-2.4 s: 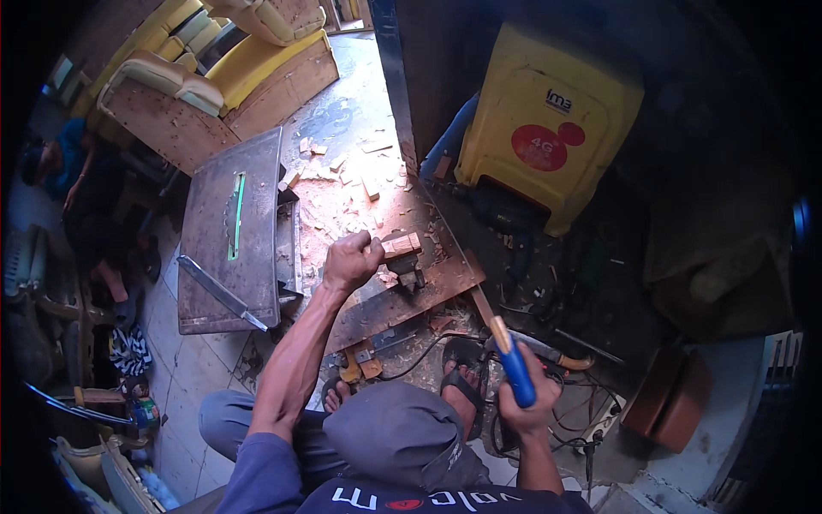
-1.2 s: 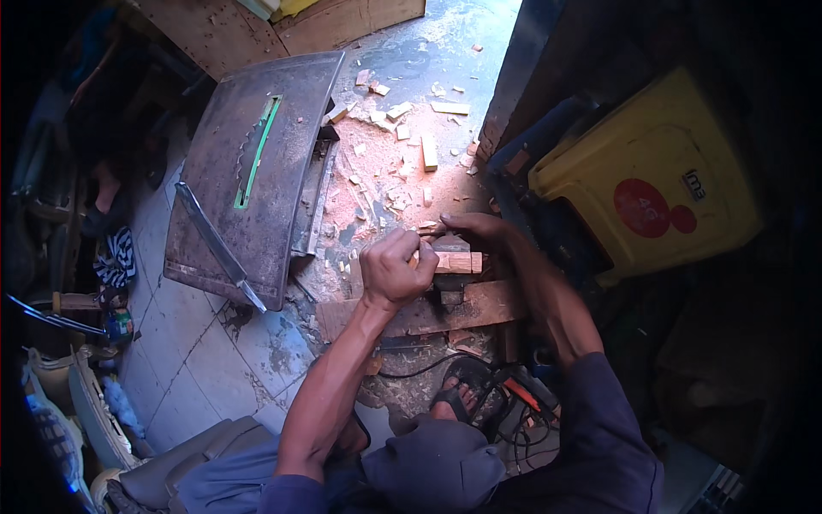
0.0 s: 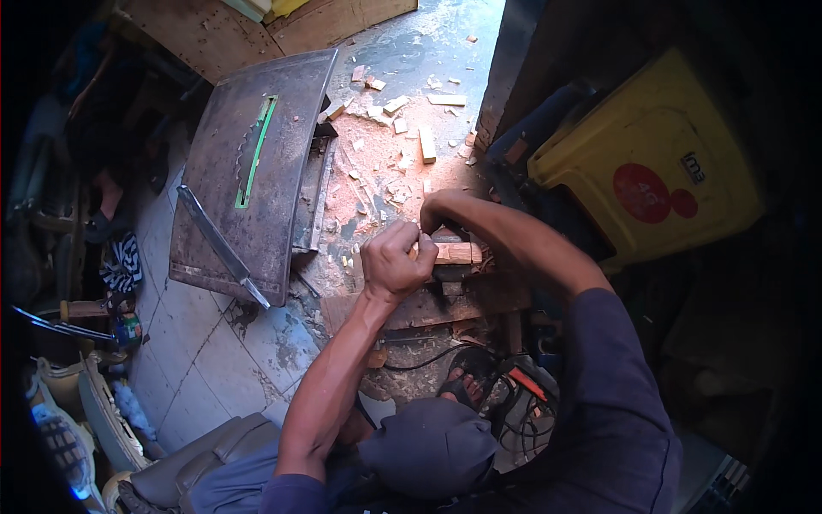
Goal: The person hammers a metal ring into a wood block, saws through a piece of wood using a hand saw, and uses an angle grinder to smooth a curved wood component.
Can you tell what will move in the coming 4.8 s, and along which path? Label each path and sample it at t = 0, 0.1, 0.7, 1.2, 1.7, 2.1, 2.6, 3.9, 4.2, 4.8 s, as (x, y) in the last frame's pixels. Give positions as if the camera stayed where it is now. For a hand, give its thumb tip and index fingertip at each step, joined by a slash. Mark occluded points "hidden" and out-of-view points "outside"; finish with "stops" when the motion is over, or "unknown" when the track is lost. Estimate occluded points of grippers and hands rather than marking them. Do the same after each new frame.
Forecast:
curved wood piece: (450, 253) (453, 253) (458, 253) (450, 251) (441, 247) (418, 286) (387, 313) (385, 319) (385, 319) (483, 316)
green angle grinder: (636, 323) (636, 323) (636, 323) (636, 323) (636, 323) (636, 323) (636, 323) (610, 371) (605, 373) (565, 367)
small metal vise with screw knob: (447, 239) (451, 238) (453, 258) stops
left hand: (432, 237)/(418, 244) (426, 237)/(413, 244) (431, 239)/(417, 249) (421, 232)/(409, 244) (421, 215)/(411, 234) (397, 253)/(384, 271) (366, 272)/(353, 264) (538, 428)/(550, 401) (519, 426)/(537, 383) (463, 330)/(480, 301)
right hand: (441, 236)/(448, 231) (436, 236)/(441, 227) (445, 205)/(471, 229) (448, 198)/(469, 221) (423, 227)/(412, 224) (537, 241)/(536, 230) (626, 306)/(635, 305) (619, 381)/(613, 354) (609, 376)/(606, 357) (552, 381)/(554, 360)

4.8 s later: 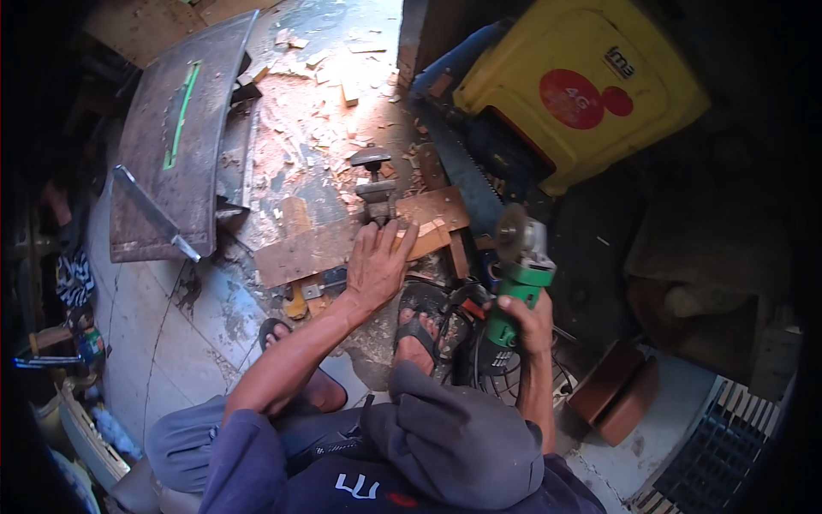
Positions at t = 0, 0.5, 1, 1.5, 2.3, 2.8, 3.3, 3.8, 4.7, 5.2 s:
curved wood piece: (416, 239) (435, 220) (448, 211) (446, 210) stops
green angle grinder: (518, 288) (499, 274) (497, 266) (494, 263) (493, 266) (492, 273) (493, 282) (496, 279) stops
left hand: (401, 263)/(412, 228) (436, 243)/(457, 217) (434, 230)/(449, 199) stops
right hand: (505, 299)/(504, 280) (490, 279)/(493, 265) (487, 265)/(489, 255) (483, 262)/(487, 250) (481, 264)/(484, 252) (481, 271)/(485, 258) (479, 284)/(485, 269) (482, 281)/(489, 268) stops

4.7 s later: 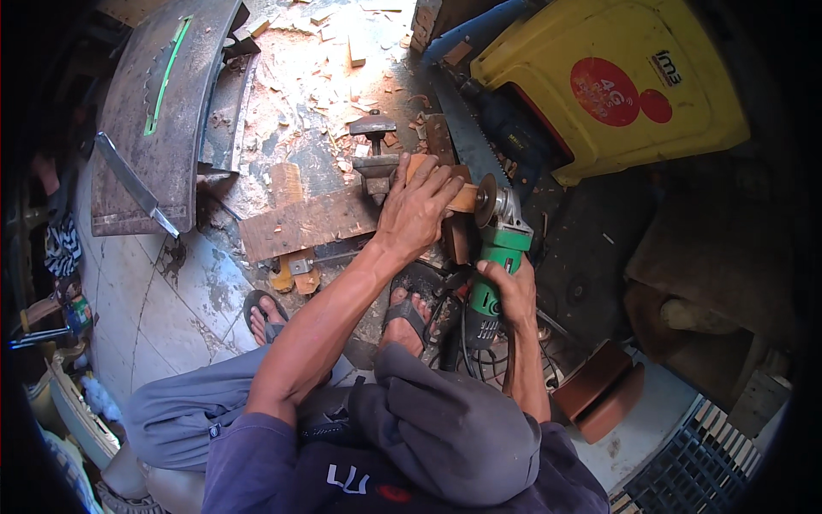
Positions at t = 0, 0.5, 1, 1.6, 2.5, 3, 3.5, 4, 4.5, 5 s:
curved wood piece: (444, 190) (446, 191) (459, 192) (463, 205) (454, 209) (454, 210) (453, 210) (456, 182) stops
green angle grinder: (497, 265) (498, 263) (501, 310) (512, 309) (500, 271) (495, 277) (488, 288) (504, 263) (495, 238) (496, 235)
left hand: (442, 207)/(459, 178) (442, 208)/(460, 179) (445, 210)/(458, 176) (451, 220)/(455, 189) (447, 212)/(451, 193) (447, 212)/(450, 195) (447, 210)/(449, 192) (452, 157)/(437, 155) (450, 162)/(437, 162) (453, 166)/(441, 161)
right hand: (483, 265)/(491, 249) (485, 265)/(490, 250) (489, 319)/(486, 300) (501, 321)/(496, 303) (489, 277)/(488, 260) (484, 281)/(482, 265) (477, 293)/(475, 277) (493, 267)/(489, 258) (485, 238)/(481, 235) (487, 233)/(485, 233)

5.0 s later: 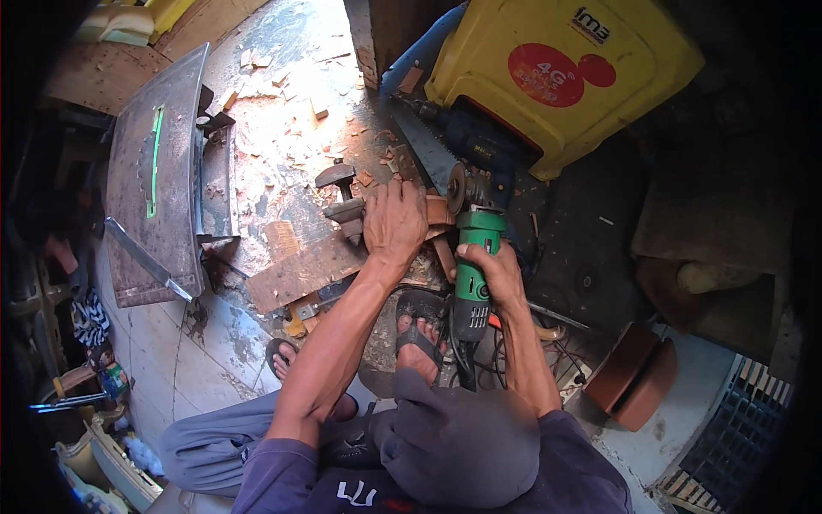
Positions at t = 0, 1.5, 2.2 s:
green angle grinder: (477, 248) (482, 273) (479, 271)
right hand: (465, 249)/(466, 249) (467, 278)/(473, 259) (468, 276)/(471, 259)

